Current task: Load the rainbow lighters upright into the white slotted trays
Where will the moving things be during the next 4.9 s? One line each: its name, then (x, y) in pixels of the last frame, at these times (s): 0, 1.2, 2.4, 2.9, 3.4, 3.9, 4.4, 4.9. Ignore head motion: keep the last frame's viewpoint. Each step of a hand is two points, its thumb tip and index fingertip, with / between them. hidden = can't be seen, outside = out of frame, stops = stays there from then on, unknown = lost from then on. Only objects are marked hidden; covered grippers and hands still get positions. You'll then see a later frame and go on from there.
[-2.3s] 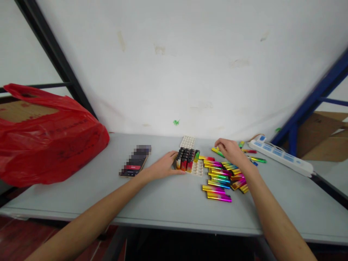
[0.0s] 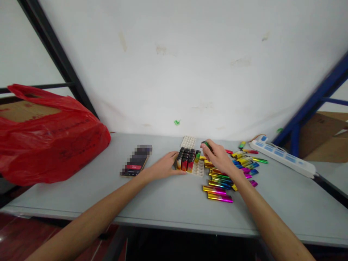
green and gold lighter: (207, 147) (197, 158) (197, 158) (197, 158) (197, 158) hidden hidden hidden
red and gold lighter: hidden hidden (214, 146) (211, 149) (209, 149) (200, 155) (197, 161) (197, 161)
right hand: (200, 145)/(204, 152) (207, 146)/(212, 154) (214, 137)/(212, 143) (201, 143)/(210, 154) (200, 144)/(207, 154) (196, 151)/(198, 155) (195, 157)/(197, 158) (214, 151)/(212, 149)

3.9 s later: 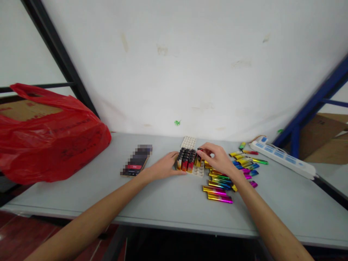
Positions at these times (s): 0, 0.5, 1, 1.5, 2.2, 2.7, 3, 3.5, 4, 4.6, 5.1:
red and gold lighter: (206, 159) (206, 159) (206, 159) (209, 159) (210, 145) (212, 148) (211, 149) (206, 149) (199, 160) (197, 164) (197, 164)
right hand: (196, 151)/(199, 156) (195, 157)/(197, 158) (215, 151)/(212, 149) (209, 158)/(209, 159) (210, 140)/(209, 141) (203, 142)/(209, 153) (202, 145)/(210, 154) (199, 147)/(201, 153) (193, 159)/(195, 159) (195, 164)/(201, 161) (194, 165)/(201, 162)

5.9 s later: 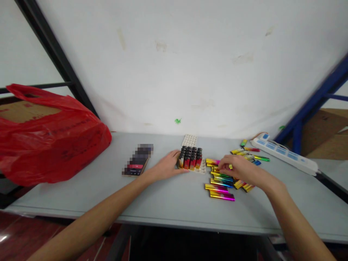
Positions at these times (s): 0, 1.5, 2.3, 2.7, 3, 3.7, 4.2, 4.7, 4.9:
white slotted tray holding lighters: (193, 165) (193, 157) stops
green and gold lighter: (222, 175) (215, 142) (214, 150) (213, 152) (211, 150) (201, 158) (202, 158) (200, 160) (200, 160)
left hand: (189, 172)/(187, 156) (192, 164)/(186, 151) stops
right hand: (219, 169)/(220, 172) (209, 138)/(210, 140) (209, 139)/(210, 155) (207, 142)/(212, 155) (208, 141)/(202, 152) (199, 155)/(199, 155) (198, 155)/(204, 161) (238, 141)/(238, 142) (240, 144)/(240, 146)

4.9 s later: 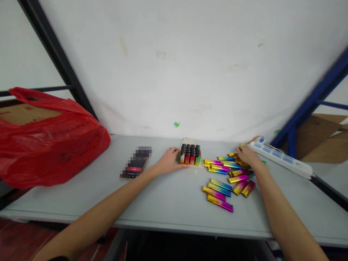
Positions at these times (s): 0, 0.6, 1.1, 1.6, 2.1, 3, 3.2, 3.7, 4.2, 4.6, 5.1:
green and gold lighter: (241, 148) (229, 154) (225, 152) (220, 145) (215, 149) (212, 153) (211, 151) (204, 154) stops
left hand: (189, 167)/(184, 154) (189, 167)/(184, 155) (186, 170)/(183, 155) (185, 170)/(183, 156) (188, 172)/(186, 156) (188, 172)/(185, 155) (188, 172)/(186, 156) (188, 172)/(186, 155) (189, 172)/(187, 156) (182, 170)/(172, 150) (184, 171)/(176, 150)
right hand: (237, 148)/(237, 150) (228, 152)/(226, 153) (228, 153)/(227, 148) (219, 141)/(218, 141) (207, 144)/(213, 155) (204, 149)/(211, 158) (204, 147)/(208, 156) (201, 150)/(206, 158) (199, 154)/(207, 160) stops

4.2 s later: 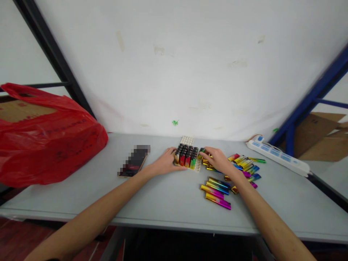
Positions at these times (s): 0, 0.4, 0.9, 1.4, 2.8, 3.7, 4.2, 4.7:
pale blue and gold lighter: hidden hidden hidden hidden (216, 153) (215, 145) (214, 146) (212, 148)
left hand: (187, 170)/(185, 154) (181, 168)/(171, 148) (182, 169)/(174, 148) unknown
right hand: (198, 152)/(206, 158) (197, 151)/(205, 158) (197, 151)/(205, 158) (198, 151)/(206, 158) (217, 154)/(215, 153) (216, 140)/(215, 143) (208, 142)/(214, 151) (205, 144)/(212, 154)

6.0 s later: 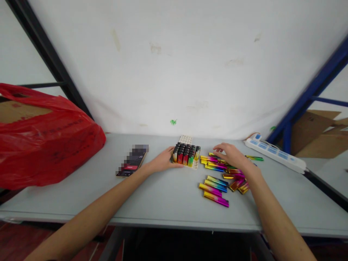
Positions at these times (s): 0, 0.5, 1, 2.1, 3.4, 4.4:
magenta and gold lighter: hidden (208, 159) (209, 158) (210, 149) (205, 151) (198, 156)
right hand: (212, 152)/(211, 152) (213, 154)/(214, 155) (210, 158)/(211, 159) (208, 141)/(208, 145) (199, 150)/(206, 156) (195, 155)/(203, 160)

